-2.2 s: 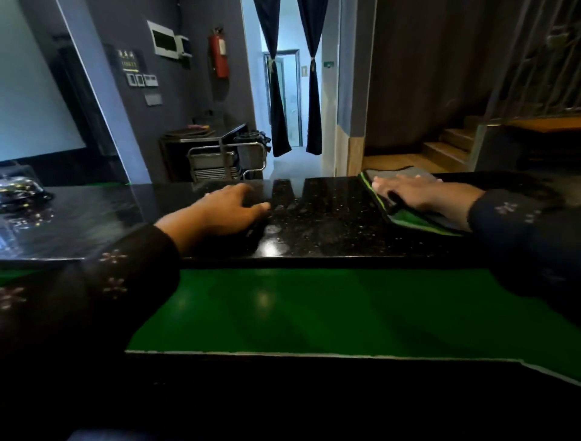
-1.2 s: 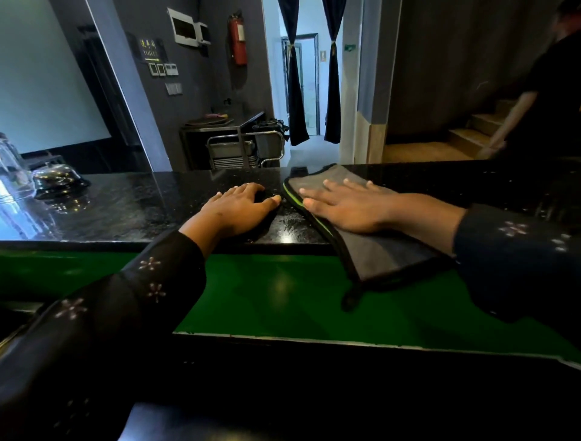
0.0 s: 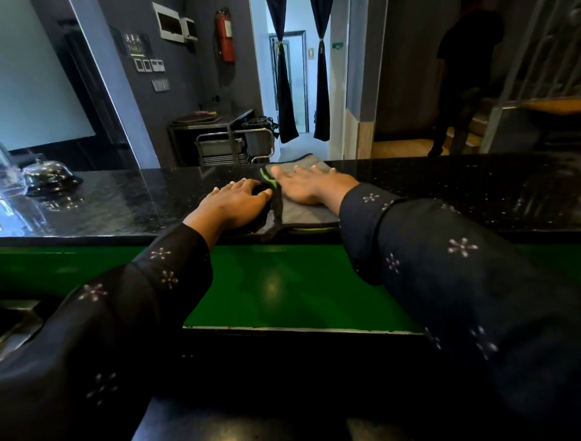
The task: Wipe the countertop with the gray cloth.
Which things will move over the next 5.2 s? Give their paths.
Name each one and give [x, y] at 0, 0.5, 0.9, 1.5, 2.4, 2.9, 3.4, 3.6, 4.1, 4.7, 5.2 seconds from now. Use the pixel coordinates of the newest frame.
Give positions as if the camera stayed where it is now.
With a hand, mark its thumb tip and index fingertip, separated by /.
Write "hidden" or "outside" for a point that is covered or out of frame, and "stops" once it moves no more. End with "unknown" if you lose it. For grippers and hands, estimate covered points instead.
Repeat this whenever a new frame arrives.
gray cloth with green underside: [304, 195] [421, 240] [320, 218] [333, 224] [219, 237] [168, 229] [135, 198] [101, 215] [253, 205] [162, 240] [363, 239]
left hand: [269, 190]/[259, 182] [272, 191]/[260, 181] [271, 191]/[260, 182] [248, 181]/[245, 176] [128, 206]/[127, 196] [73, 197]/[83, 196] [43, 186]/[63, 181] [38, 185]/[55, 180] [56, 194]/[70, 194] [83, 206]/[97, 197] [108, 220]/[124, 204]
right hand: [264, 167]/[280, 170] [359, 190]/[348, 181] [281, 198]/[294, 179] [276, 195]/[290, 185] [163, 208]/[172, 198] [112, 208]/[127, 197] [90, 183]/[116, 177] [48, 196]/[72, 185] [211, 182]/[235, 173] [101, 219]/[128, 202] [311, 198]/[327, 189]

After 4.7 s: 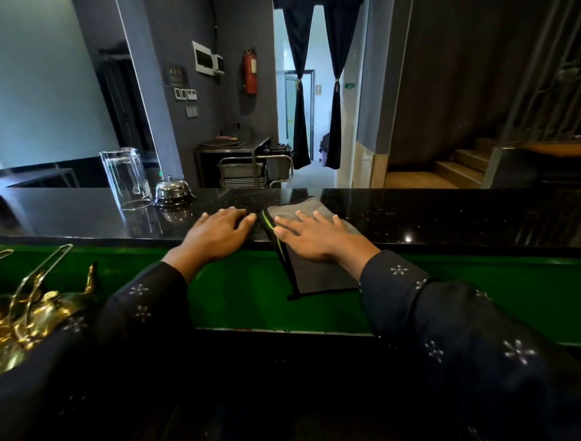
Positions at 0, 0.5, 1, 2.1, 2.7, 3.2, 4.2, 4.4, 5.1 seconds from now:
gray cloth with green underside: [313, 247] [480, 253] [508, 261] outside outside outside [530, 243] [485, 248] [410, 254]
left hand: [253, 217]/[245, 211] [273, 229]/[271, 217] [438, 218]/[415, 206] [457, 221]/[428, 212] [529, 224]/[506, 212] [529, 223]/[506, 213] [356, 226]/[324, 215] [350, 224]/[321, 212] [331, 226]/[314, 212]
right hand: [274, 228]/[276, 216] [439, 219]/[436, 212] [480, 234]/[462, 221] [564, 214]/[549, 207] [575, 202]/[564, 197] outside/[578, 212] [495, 210]/[491, 204] [456, 225]/[442, 213] [372, 233]/[358, 218]

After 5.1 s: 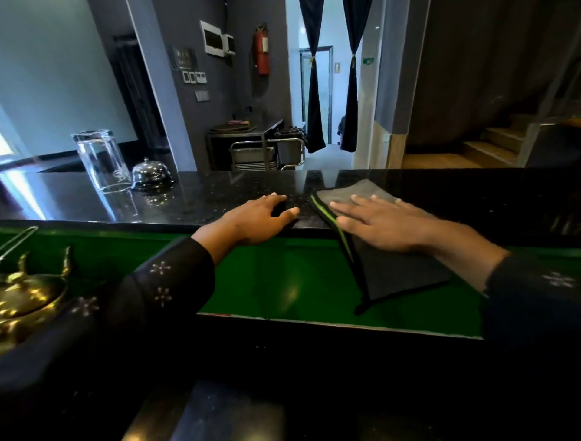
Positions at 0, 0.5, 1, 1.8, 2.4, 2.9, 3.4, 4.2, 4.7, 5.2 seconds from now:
gray cloth with green underside: [381, 241] [288, 233] [217, 207] [290, 223] [310, 222] [311, 223] [237, 204] [90, 184] [91, 251] [43, 218]
left hand: [295, 209]/[285, 194] [187, 203]/[179, 189] [152, 195]/[156, 192] [156, 204]/[160, 201] [265, 192]/[249, 198] [294, 195]/[288, 190] [243, 184]/[250, 143] [111, 61]/[145, 102] [124, 210]/[133, 219] [51, 198]/[70, 187]
right hand: [337, 217]/[329, 200] [255, 210]/[259, 196] [197, 193]/[210, 184] [263, 192]/[282, 186] [338, 195]/[353, 182] [340, 193]/[340, 181] [304, 170]/[306, 142] [239, 96]/[227, 102] [183, 214]/[185, 204] [126, 209]/[133, 172]

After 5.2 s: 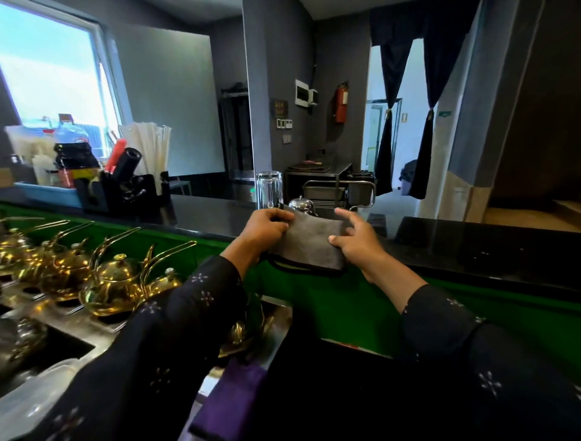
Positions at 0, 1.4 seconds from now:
left hand: [284, 225]/[294, 217] [413, 226]/[409, 218]
right hand: [329, 239]/[332, 210] [494, 231]/[488, 225]

